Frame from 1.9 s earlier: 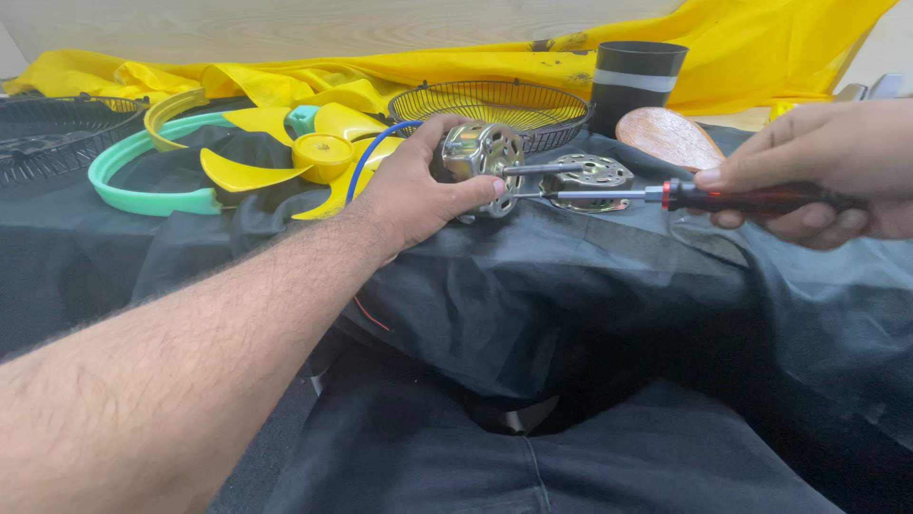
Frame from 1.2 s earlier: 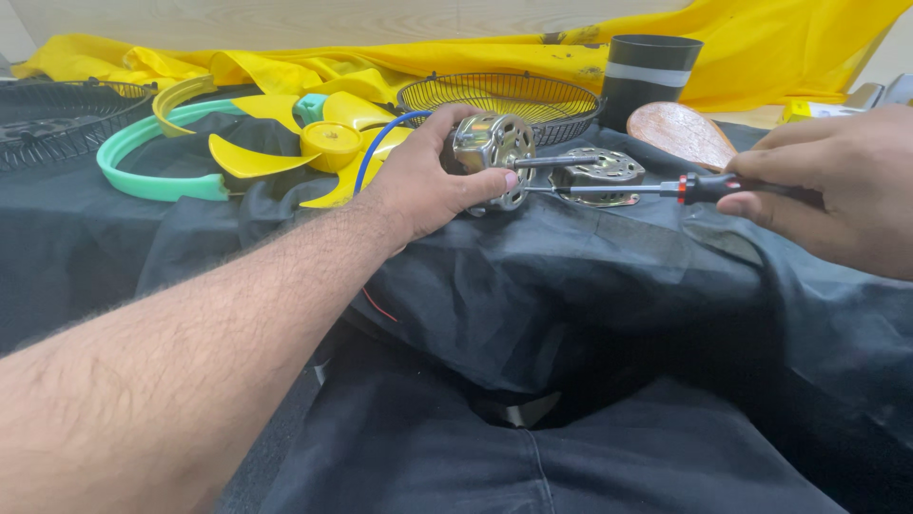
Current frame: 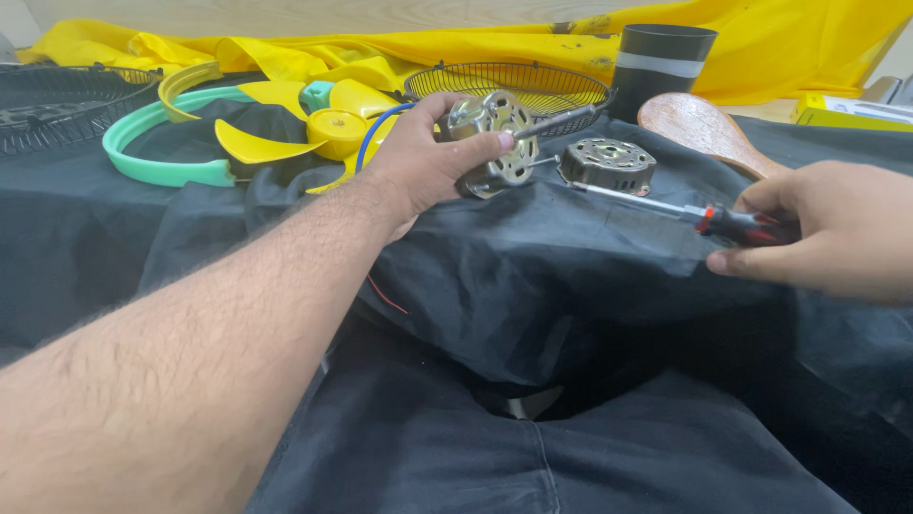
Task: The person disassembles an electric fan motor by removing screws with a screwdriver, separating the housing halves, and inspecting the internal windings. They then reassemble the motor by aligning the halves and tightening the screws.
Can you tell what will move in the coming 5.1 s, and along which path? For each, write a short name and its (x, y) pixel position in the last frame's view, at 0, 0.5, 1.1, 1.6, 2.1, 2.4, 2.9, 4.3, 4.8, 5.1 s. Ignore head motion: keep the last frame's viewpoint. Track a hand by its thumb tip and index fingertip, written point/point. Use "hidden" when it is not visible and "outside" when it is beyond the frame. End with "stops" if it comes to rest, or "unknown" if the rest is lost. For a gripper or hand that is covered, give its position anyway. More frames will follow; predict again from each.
metal fan motor with shaft and wires: (492, 141) (463, 115) (474, 117) (484, 130) (491, 137) (494, 136) (482, 132) (392, 83) (398, 84) (408, 84)
red and black screwdriver: (720, 221) (674, 74) (612, 64) (565, 56) (568, 68) (565, 94) (540, 68) (600, 122) (560, 146) (555, 147)
long silver screw: (542, 163) (492, 66) hidden hidden hidden hidden hidden (533, 182) (537, 185) (539, 186)
left hand: (508, 141)/(478, 106) (426, 65)/(464, 100) (433, 62)/(474, 104) (456, 82)/(485, 102) (472, 93)/(489, 112) (474, 94)/(489, 109) (453, 88)/(481, 108) (355, 73)/(430, 75) (353, 80)/(432, 88) (351, 73)/(428, 87)
right hand: (710, 275)/(758, 257) (615, 130)/(615, 114) (505, 74)/(510, 76) (537, 120)/(543, 98) (549, 129)/(539, 122) (535, 161)/(522, 136) (539, 124)/(535, 93) (556, 162)/(556, 158) (537, 193)/(540, 195) (537, 193)/(540, 198)

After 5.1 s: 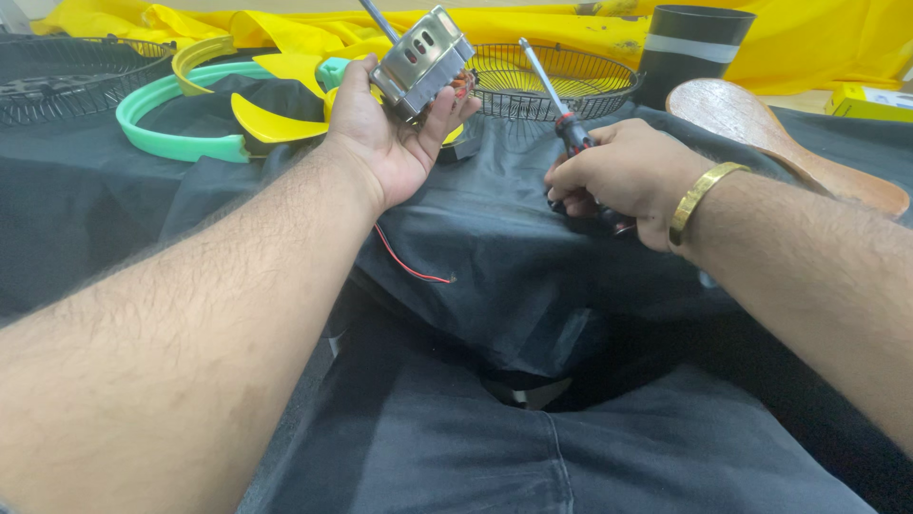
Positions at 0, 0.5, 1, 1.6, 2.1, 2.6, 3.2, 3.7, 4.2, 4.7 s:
metal fan motor with shaft and wires: (425, 64) (463, 90) (501, 110) (478, 86) (470, 83) (477, 87) (492, 95) (502, 99) (513, 103) (548, 125)
red and black screwdriver: (572, 133) (610, 121) (640, 116) (638, 93) (635, 76) (626, 47) (608, 46) (617, 40) (645, 41) (650, 109)
long silver screw: (554, 173) (557, 176) (569, 151) (551, 103) (534, 81) (524, 66) hidden hidden hidden hidden
left hand: (368, 51)/(445, 69) (418, 45)/(450, 73) (470, 72)/(484, 80) (442, 78)/(513, 88) (451, 86)/(508, 74) (452, 87)/(515, 80) (454, 84)/(527, 91) (458, 88)/(530, 101) (450, 85)/(514, 101) (525, 78)/(519, 102)
right hand: (551, 180)/(554, 185) (574, 158)/(576, 157) (593, 142)/(590, 137) (569, 111)/(577, 107) (556, 88)/(569, 87) (545, 72)/(564, 67) (531, 83)/(549, 88) (553, 98)/(559, 83) (576, 74)/(578, 65) (602, 130)/(598, 123)

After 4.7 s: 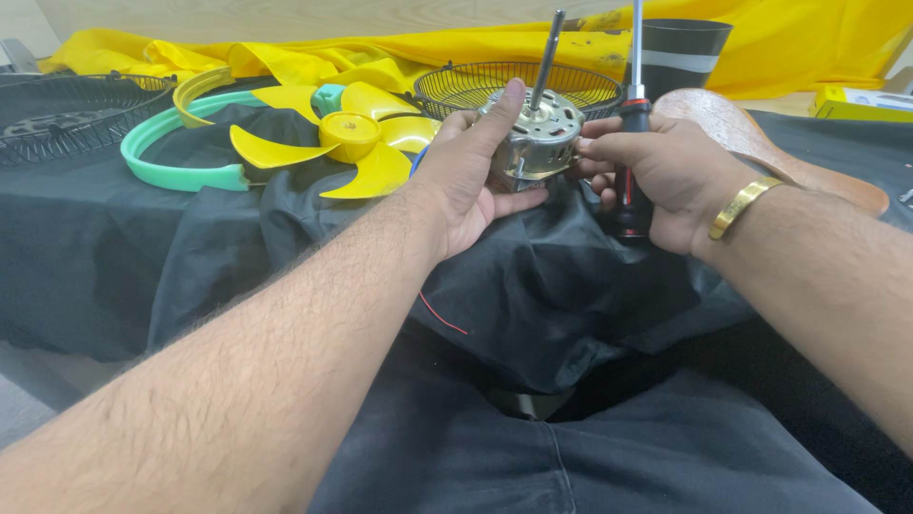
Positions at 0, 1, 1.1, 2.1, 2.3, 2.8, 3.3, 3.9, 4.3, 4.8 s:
metal fan motor with shaft and wires: (535, 137) (552, 131) (551, 126) (549, 134) (549, 133) (552, 132) (533, 123) (501, 116) (509, 110) (517, 118)
red and black screwdriver: (635, 119) (642, 124) (640, 124) (635, 128) (636, 130) (642, 133) (661, 123) (662, 120) (660, 119) (858, 125)
left hand: (510, 92)/(505, 115) (571, 157)/(507, 106) (572, 169)/(511, 105) (571, 159)/(493, 122) (575, 156)/(477, 112) (587, 146)/(477, 129) (538, 106)/(500, 104) (481, 77)/(499, 110) (486, 76)/(506, 109) (499, 81)/(512, 102)
right hand: (589, 141)/(584, 133) (602, 151)/(597, 161) (608, 148)/(596, 158) (603, 139)/(598, 152) (607, 137)/(600, 149) (612, 128)/(602, 143) (628, 121)/(621, 142) (620, 127)/(619, 142) (617, 131)/(616, 146) (757, 157)/(794, 156)

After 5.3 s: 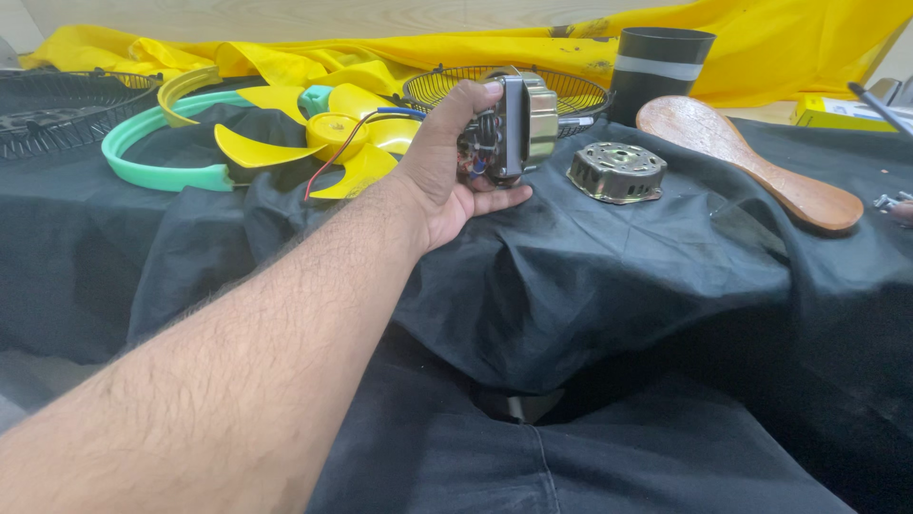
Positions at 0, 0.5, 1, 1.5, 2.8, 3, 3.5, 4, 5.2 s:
metal fan motor with shaft and wires: (511, 128) (505, 115) (505, 113) (524, 134) (533, 142) (536, 142) (538, 146) (539, 146) (547, 144)
red and black screwdriver: (885, 111) (860, 135) (850, 136) hidden (626, 58) (635, 60) (635, 62) (629, 67) (650, 80)
left hand: (490, 90)/(510, 116) (469, 77)/(514, 111) (478, 70)/(518, 111) (496, 95)/(528, 122) (532, 114)/(524, 112) (531, 115)/(529, 113) (534, 121)/(524, 117) stops
right hand: (840, 203)/(866, 195) (815, 197)/(837, 187) (815, 183)/(834, 174) (771, 156)/(785, 146) (584, 110)/(579, 105) (594, 116)/(595, 111) (595, 122)/(596, 110) (590, 137)/(592, 125) (584, 132)/(590, 117)

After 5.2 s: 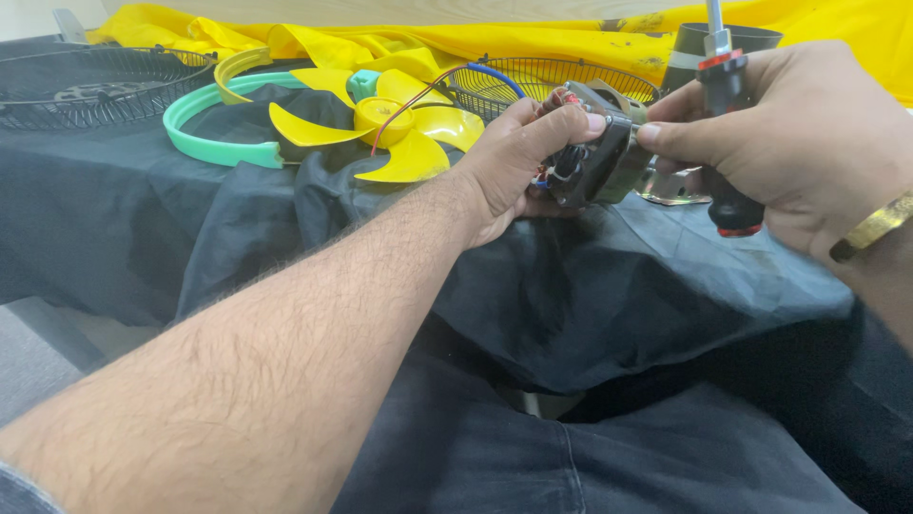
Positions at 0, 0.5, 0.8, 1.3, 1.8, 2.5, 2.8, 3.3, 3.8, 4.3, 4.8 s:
red and black screwdriver: (722, 79) (710, 91) (707, 93) (703, 92) (704, 53) (730, 67) (730, 88) (717, 144) (723, 164) (718, 129) (715, 124)
silver screw: (632, 128) (627, 119) (626, 118) (625, 117) (629, 126) (634, 132) (632, 134) (642, 149) (648, 161) stops
left hand: (595, 125)/(576, 113) (590, 120)/(569, 113) (590, 118)/(567, 111) (590, 119)/(567, 110) (600, 128)/(572, 112) (600, 133)/(575, 115) (605, 136)/(579, 115) (616, 139)/(583, 124) (630, 149)/(573, 124) (625, 142)/(570, 124) (623, 139)/(571, 123)
right hand: (644, 131)/(650, 116) (636, 133)/(645, 126) (639, 142)/(650, 133) (644, 137)/(645, 136) (654, 120)/(666, 104) (674, 113)/(673, 117) (663, 128)/(658, 134) (662, 144)/(671, 141) (667, 157)/(667, 154) (657, 163)/(662, 156) (658, 170)/(663, 159)

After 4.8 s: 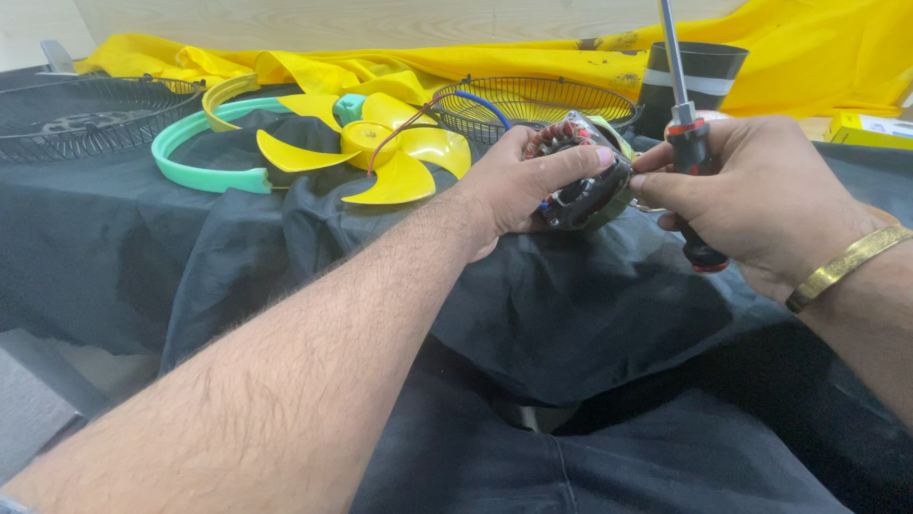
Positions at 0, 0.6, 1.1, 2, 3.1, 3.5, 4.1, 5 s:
red and black screwdriver: (689, 143) (694, 130) (696, 141) (695, 146) (701, 156) (705, 153) (700, 165) (692, 189)

